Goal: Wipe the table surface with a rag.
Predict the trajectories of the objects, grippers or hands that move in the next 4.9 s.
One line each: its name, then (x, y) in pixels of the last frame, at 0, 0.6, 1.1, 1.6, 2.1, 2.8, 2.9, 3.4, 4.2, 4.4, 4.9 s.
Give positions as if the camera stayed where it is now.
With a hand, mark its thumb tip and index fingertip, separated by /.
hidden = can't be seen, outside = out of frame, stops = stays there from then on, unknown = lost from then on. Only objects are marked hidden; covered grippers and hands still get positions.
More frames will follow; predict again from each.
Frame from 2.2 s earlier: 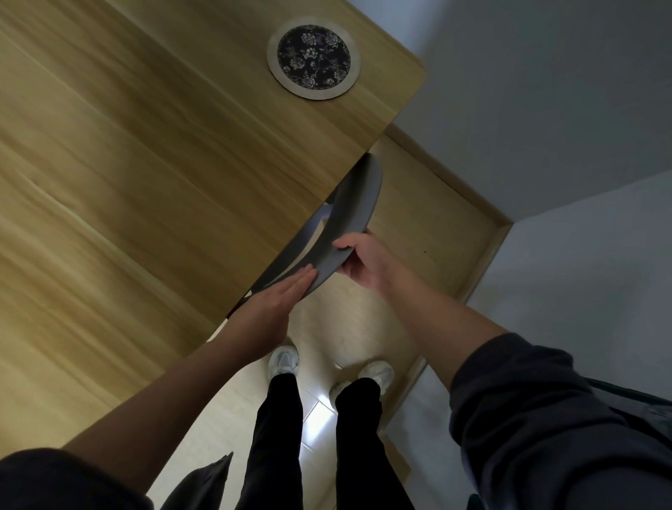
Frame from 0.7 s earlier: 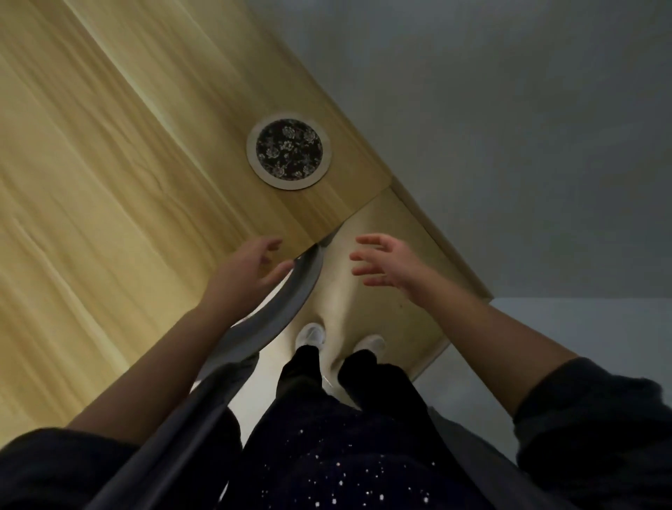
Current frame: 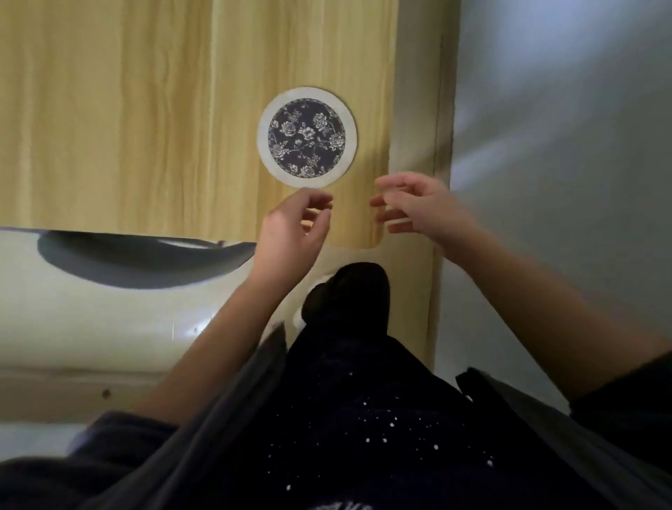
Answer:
left hand: (324, 210)/(331, 200) (271, 98)/(279, 106) (234, 94)/(238, 88) outside outside outside outside outside outside outside outside
right hand: (384, 195)/(373, 186) (314, 77)/(297, 76) (271, 62)/(256, 71) outside outside outside outside outside outside outside outside

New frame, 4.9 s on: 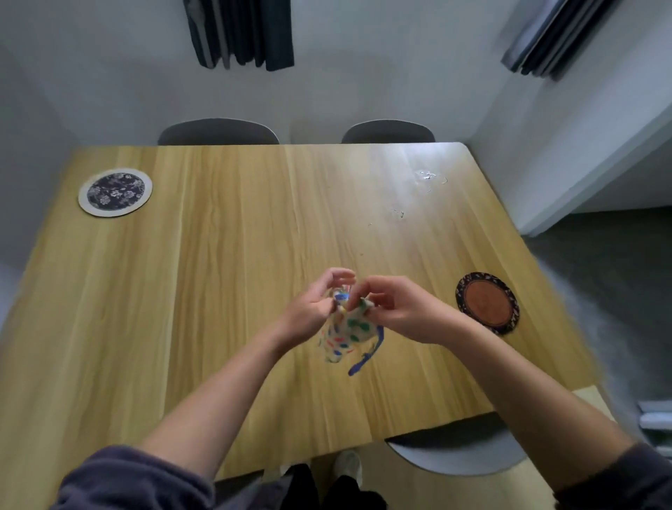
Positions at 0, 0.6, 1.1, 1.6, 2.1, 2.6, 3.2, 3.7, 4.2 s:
polka-dot rag with blue trim: (350, 328) (322, 319) (368, 304) (359, 276) (346, 323) (338, 349) (332, 349) (328, 354) (326, 295)
left hand: (337, 300)/(355, 281) (348, 300)/(341, 297) (358, 307)/(360, 294) (297, 255)/(300, 256) (285, 335)/(290, 335) (285, 324)/(291, 326) (285, 361)/(271, 377) (282, 367)/(277, 369) (284, 289)/(292, 278)
right hand: (364, 307)/(347, 309) (346, 298)/(348, 291) (373, 257)/(375, 265) (415, 233)/(417, 239) (399, 327)/(402, 331) (388, 325)/(389, 331) (322, 318)/(316, 306) (303, 324)/(299, 317) (339, 270)/(340, 264)

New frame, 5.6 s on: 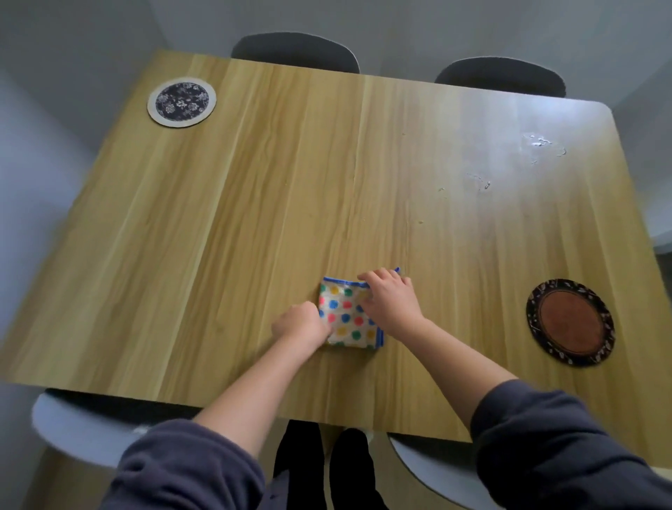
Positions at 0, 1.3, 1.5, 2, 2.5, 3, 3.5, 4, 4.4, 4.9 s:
polka-dot rag with blue trim: (353, 313) (35, 345) (30, 345) (70, 299) (37, 340) (86, 271) (147, 270) (54, 341) (92, 352) (78, 277)
left hand: (329, 319)/(314, 319) outside (7, 314)/(14, 309) (35, 313)/(24, 319) (36, 312)/(23, 317) (38, 313)/(19, 320) (34, 312)/(24, 315) (28, 312)/(18, 317) (29, 313)/(17, 318) (30, 312)/(32, 317)
right hand: (361, 296)/(359, 274) (61, 324)/(82, 301) (37, 340)/(46, 306) (46, 296)/(68, 262) (25, 338)/(32, 302) (65, 268)/(77, 239) (126, 262)/(147, 235) (31, 332)/(58, 298) (77, 333)/(112, 304) (52, 272)/(65, 243)

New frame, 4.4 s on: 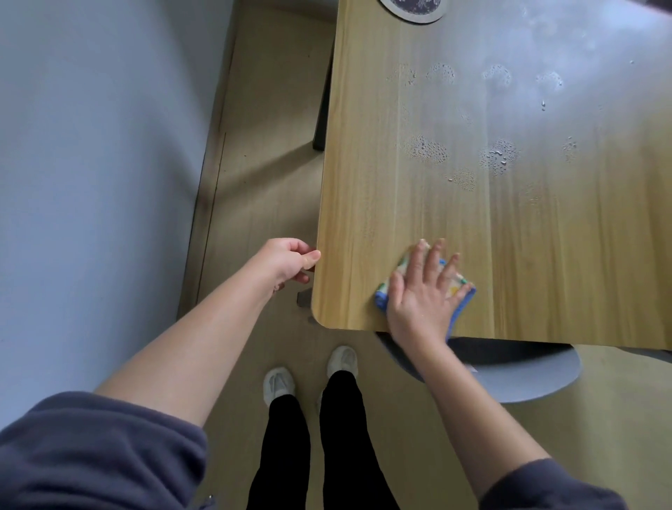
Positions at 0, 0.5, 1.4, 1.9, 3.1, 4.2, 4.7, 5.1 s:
polka-dot rag with blue trim: (423, 292) (368, 209) (412, 163) (426, 151) (385, 157) (412, 80) (429, 113) (418, 81)
left hand: (319, 251)/(314, 256) (320, 250)/(316, 256) (326, 169)/(322, 170) (323, 168)/(320, 170) (328, 167)/(322, 170) (332, 156)/(326, 161) (340, 68)/(333, 71) (339, 72)/(329, 73)
right hand: (398, 272)/(423, 240) (338, 202)/(337, 166) (385, 155)/(388, 123) (398, 142)/(405, 111) (355, 158)/(348, 124) (389, 67)/(394, 42) (404, 108)/(408, 79) (394, 68)/(403, 41)

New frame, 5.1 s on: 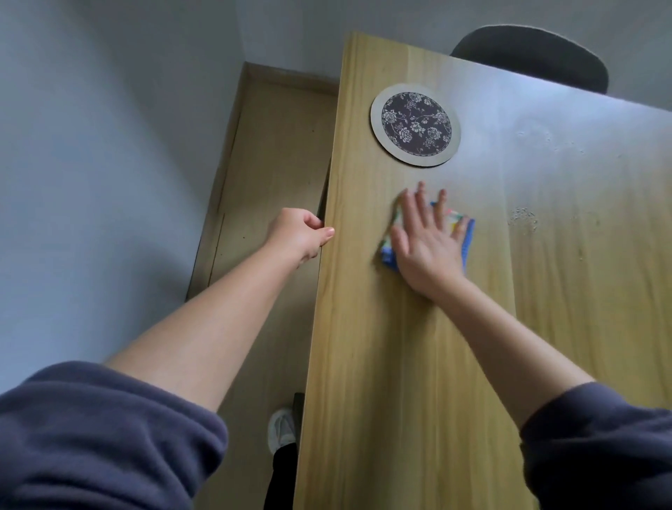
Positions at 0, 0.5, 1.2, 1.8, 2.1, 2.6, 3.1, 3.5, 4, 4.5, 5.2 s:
polka-dot rag with blue trim: (427, 238) (390, 219) (481, 207) (482, 206) (480, 204) (457, 147) (385, 166) (371, 145) (374, 91) (398, 66) (391, 101)
round floral trivet with pale rim: (415, 124) (415, 124) (418, 126) (404, 255) (392, 272) stops
left hand: (332, 227)/(321, 227) (332, 228)/(325, 226) (407, 127)/(364, 96) (388, 214)/(398, 209) (369, 204)/(363, 169) (331, 179)/(327, 183) stops
right hand: (398, 224)/(408, 189) (361, 216)/(352, 180) (456, 192)/(467, 160) (456, 190)/(466, 160) (455, 190)/(465, 161) (435, 130)/(447, 107) (356, 159)/(348, 126) (341, 135)/(335, 103) (350, 75)/(348, 47) (377, 50)/(378, 25) (366, 88)/(366, 60)

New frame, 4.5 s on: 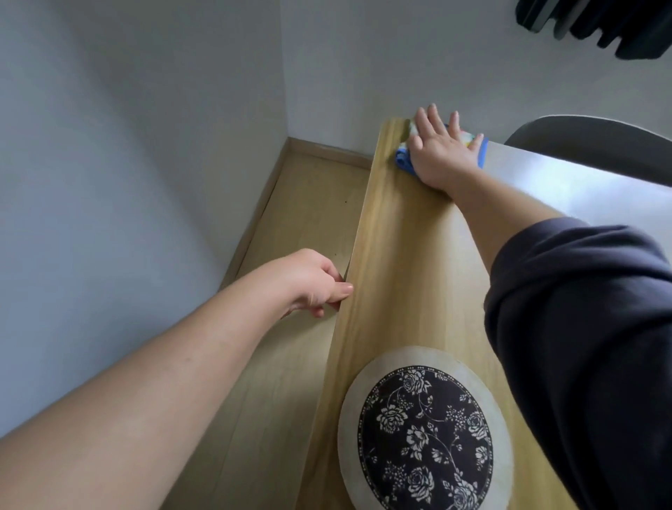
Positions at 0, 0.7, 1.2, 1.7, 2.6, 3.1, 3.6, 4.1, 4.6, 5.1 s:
polka-dot rag with blue trim: (441, 152) (431, 191) (522, 250) (529, 183) (535, 188) (646, 219) (514, 232) (636, 290) (643, 317) (537, 360)
left hand: (353, 283)/(343, 290) (352, 283)/(346, 290) (451, 300)/(435, 209) (450, 307)/(443, 222) stops
right hand: (417, 135)/(419, 110) (400, 175)/(403, 145) (491, 232)/(493, 198) (507, 163)/(510, 139) (517, 169)/(525, 146) (616, 202)/(627, 186) (490, 219)/(493, 185) (616, 260)/(635, 237) (611, 291)/(623, 257) (495, 343)/(500, 291)

